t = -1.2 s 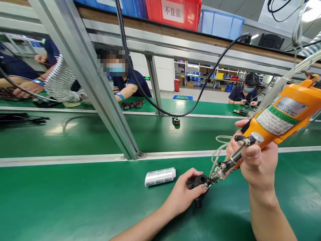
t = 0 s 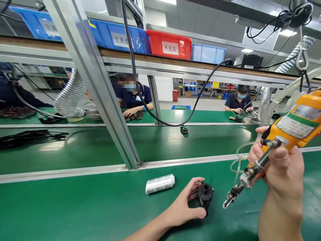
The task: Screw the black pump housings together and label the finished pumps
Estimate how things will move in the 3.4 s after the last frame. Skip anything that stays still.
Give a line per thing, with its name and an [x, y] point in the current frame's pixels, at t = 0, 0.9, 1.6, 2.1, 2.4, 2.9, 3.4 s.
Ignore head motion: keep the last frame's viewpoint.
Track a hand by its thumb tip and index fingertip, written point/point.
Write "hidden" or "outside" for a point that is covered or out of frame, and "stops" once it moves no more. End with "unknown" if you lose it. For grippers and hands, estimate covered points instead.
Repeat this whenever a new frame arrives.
orange electric screwdriver: [281, 139] [229, 143] [245, 142] [261, 131] [246, 132] [226, 138] [240, 136]
black pump housing: [204, 196] [204, 200] [204, 200] [204, 191] [204, 191] [202, 190] [201, 195]
left hand: [206, 218]/[204, 183] [213, 217]/[214, 179] [203, 210]/[203, 176] [200, 193]/[199, 175] [202, 194]/[200, 183] [205, 194]/[203, 182] [206, 206]/[202, 184]
right hand: [281, 152]/[259, 132] [200, 160]/[212, 144] [211, 151]/[222, 139] [244, 135]/[242, 128] [231, 136]/[231, 129] [206, 146]/[215, 140] [219, 142]/[227, 136]

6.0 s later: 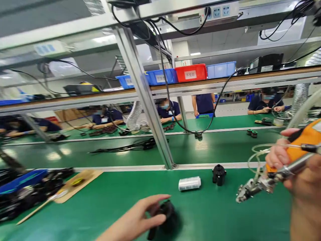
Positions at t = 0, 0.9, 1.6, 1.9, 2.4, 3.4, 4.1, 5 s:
orange electric screwdriver: [293, 151] [254, 141] [239, 143] [292, 144] [246, 144] [306, 154] [319, 154] [318, 157]
black pump housing: [165, 216] [219, 196] [218, 197] [225, 200] [225, 203] [221, 183] [226, 174] [226, 174]
left hand: [165, 214]/[167, 203] [228, 195]/[228, 187] [227, 200]/[228, 187] [234, 227]/[231, 188] [239, 224]/[237, 190] [226, 192]/[223, 171] [232, 219]/[233, 216] [231, 229]/[233, 229]
right hand: [306, 150]/[283, 136] [231, 150]/[239, 140] [221, 149]/[231, 144] [284, 149]/[273, 135] [231, 153]/[234, 140] [302, 147]/[303, 136] outside/[315, 133] outside/[320, 135]

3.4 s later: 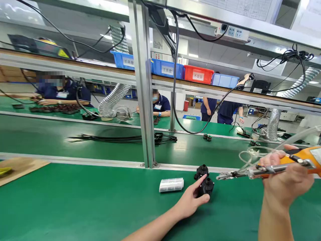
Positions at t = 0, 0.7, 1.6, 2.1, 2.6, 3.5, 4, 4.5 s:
orange electric screwdriver: [286, 163] [293, 163] [292, 166] hidden hidden [240, 149] [235, 149] [270, 155]
black pump housing: [206, 187] [211, 178] stops
black pump housing: hidden hidden hidden outside [154, 225] [203, 200] [203, 201] [211, 212]
left hand: [210, 197]/[208, 176] [211, 224]/[211, 222] [210, 235]/[211, 235] [10, 199]/outside [155, 233]/[163, 210] [210, 200]/[209, 190] [209, 202]/[209, 190] [217, 240]/[215, 197]
right hand: [286, 156]/[283, 149] outside/[290, 149] outside/[294, 150] unknown

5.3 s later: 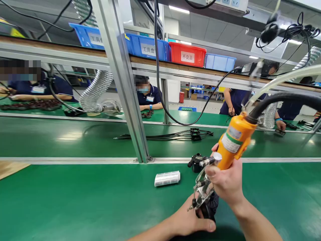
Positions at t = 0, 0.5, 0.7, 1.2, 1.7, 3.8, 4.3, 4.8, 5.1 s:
orange electric screwdriver: [227, 151] [269, 153] [289, 154] [296, 149] [257, 143] [278, 155] [309, 147] [301, 144] [264, 143]
black pump housing: [208, 205] [207, 204] [205, 202] [195, 181] [200, 197] [193, 174] stops
left hand: [217, 230]/[218, 199] [217, 230]/[215, 193] [212, 227]/[204, 185] [192, 179]/[190, 168] [203, 200]/[202, 185] [187, 173]/[186, 164] unknown

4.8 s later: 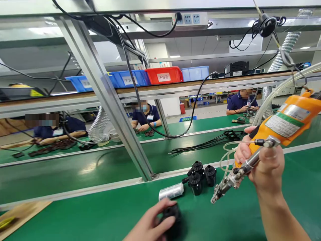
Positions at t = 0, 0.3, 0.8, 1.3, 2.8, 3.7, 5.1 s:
orange electric screwdriver: [268, 136] [240, 141] [214, 145] [210, 147] [203, 159] [228, 141] [243, 144]
right hand: [266, 143]/[249, 134] [226, 147]/[227, 138] [193, 156]/[205, 146] [192, 155]/[203, 149] [180, 175]/[195, 161] [211, 149]/[219, 139] [219, 153]/[228, 140]

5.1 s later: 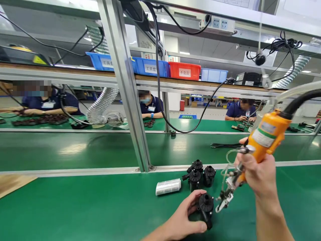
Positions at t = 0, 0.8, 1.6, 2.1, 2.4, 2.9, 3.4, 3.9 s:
orange electric screwdriver: [257, 149] [229, 155] [283, 155] [297, 149] [300, 150] [253, 151] [239, 150] [224, 154]
black pump housing: [205, 208] [206, 216] [204, 189] [207, 187] [207, 187] [207, 187] [207, 187] hidden
left hand: [204, 236]/[206, 196] [219, 239]/[213, 194] [203, 201]/[196, 179] unknown
right hand: [235, 154]/[240, 144] [202, 167]/[213, 153] [259, 155]/[264, 146] [311, 145]/[284, 138] [310, 147]/[283, 140] [235, 155]/[239, 144] [219, 160]/[226, 149] [202, 165]/[213, 156]

